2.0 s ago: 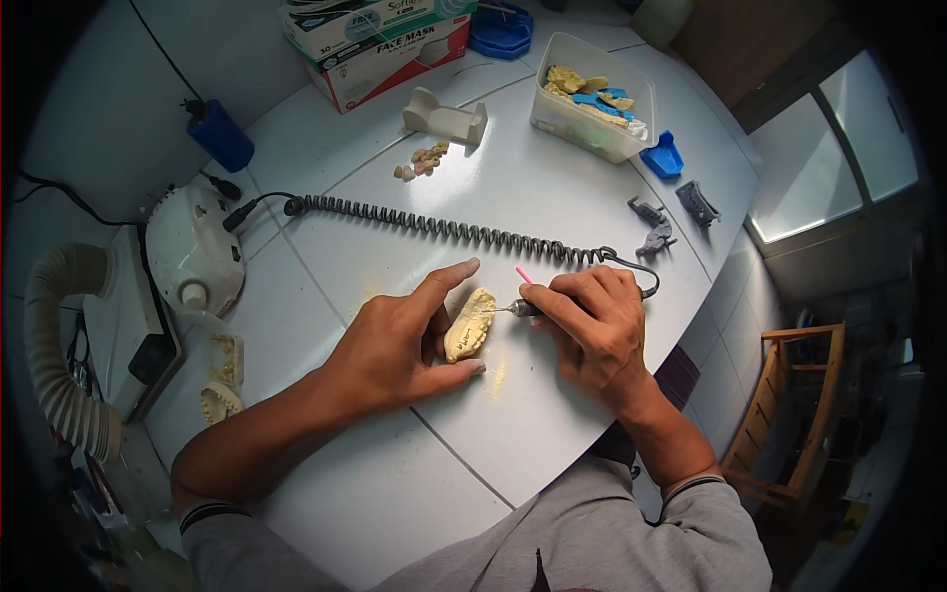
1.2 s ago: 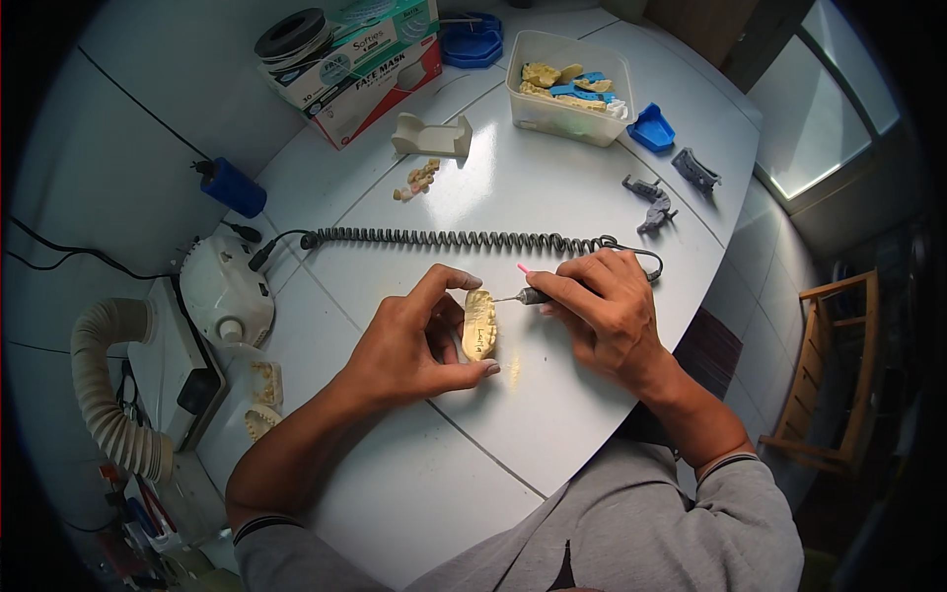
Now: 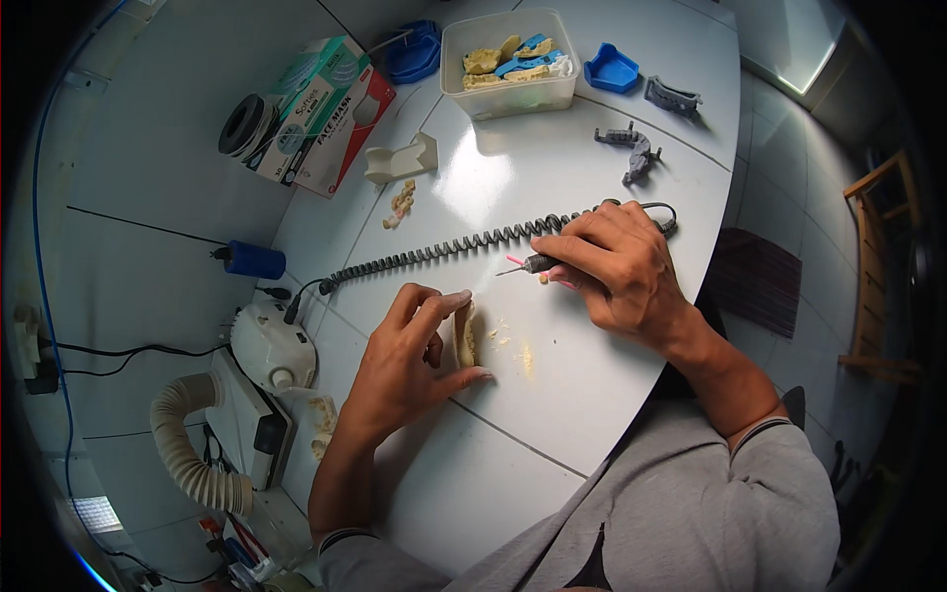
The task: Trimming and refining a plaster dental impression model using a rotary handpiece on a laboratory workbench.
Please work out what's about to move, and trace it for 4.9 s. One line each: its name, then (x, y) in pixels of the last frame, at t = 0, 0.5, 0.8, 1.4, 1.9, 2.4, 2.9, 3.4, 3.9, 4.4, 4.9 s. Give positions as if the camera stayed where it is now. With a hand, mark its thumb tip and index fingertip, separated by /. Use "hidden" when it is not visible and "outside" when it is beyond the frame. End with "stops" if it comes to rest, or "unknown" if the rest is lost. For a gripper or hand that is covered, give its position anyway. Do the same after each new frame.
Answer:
yellow plaster dental model: (468, 334) (467, 336) (470, 334) (476, 323) (518, 344) (524, 362) (525, 362) (523, 358) (522, 345) (521, 336) (525, 334)
rotary handpiece with coiled cord: (558, 259) (557, 260) (556, 260) (584, 295) (599, 339) (602, 357) (597, 363) (599, 360) (604, 355) (604, 347) (608, 345)
left hand: (486, 379)/(462, 297) (485, 371)/(471, 295) (483, 370)/(471, 293) (489, 367)/(444, 263) (532, 380)/(505, 278) (502, 349)/(485, 276) (503, 351)/(494, 286) (503, 352)/(492, 302) (433, 327)/(420, 289) (370, 278)/(354, 246) (336, 268)/(334, 250)
right hand: (549, 272)/(541, 245) (549, 272)/(542, 247) (549, 274)/(543, 246) (541, 309)/(534, 255) (552, 321)/(531, 312) (555, 343)/(539, 338) (549, 348)/(537, 346) (554, 344)/(537, 337) (555, 335)/(544, 322) (548, 326)/(546, 310) (550, 329)/(547, 311)

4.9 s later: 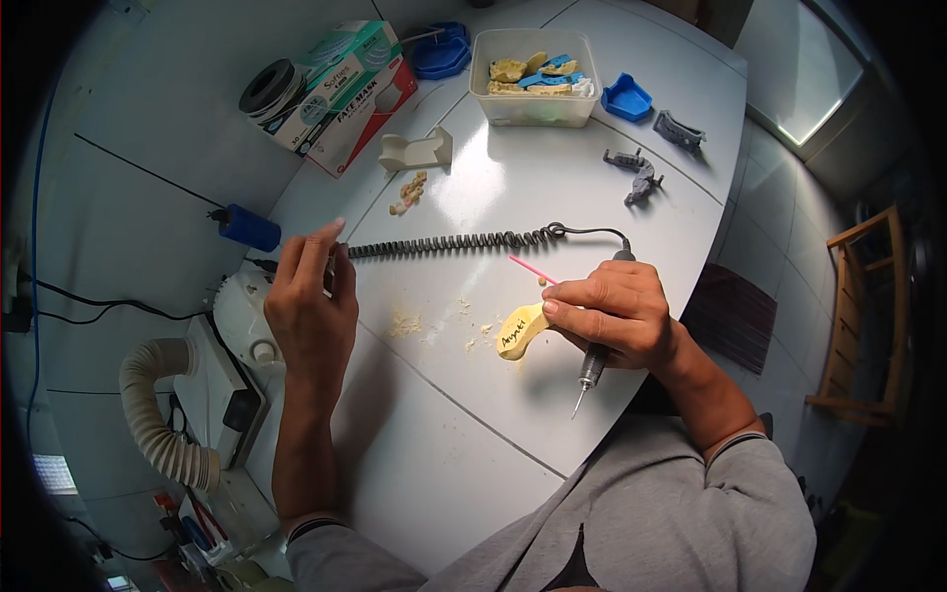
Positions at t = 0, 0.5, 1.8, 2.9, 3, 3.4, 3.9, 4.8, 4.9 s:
yellow plaster dental model: (521, 330) (528, 343) (519, 357) (502, 355) stops
rotary handpiece with coiled cord: (599, 348) (608, 347) (592, 343) (556, 298) stops
left hand: (338, 245)/(340, 226) (522, 375)/(514, 313) (522, 405)/(517, 312) (516, 392)/(493, 320) (515, 390)/(493, 316) (511, 389)/(492, 316) (504, 389)/(498, 321) stops
right hand: (546, 328)/(546, 310) (545, 336)/(549, 309) (535, 350)/(523, 309) (550, 319)/(522, 294) (550, 319)/(521, 293) (553, 319)/(522, 290) stops

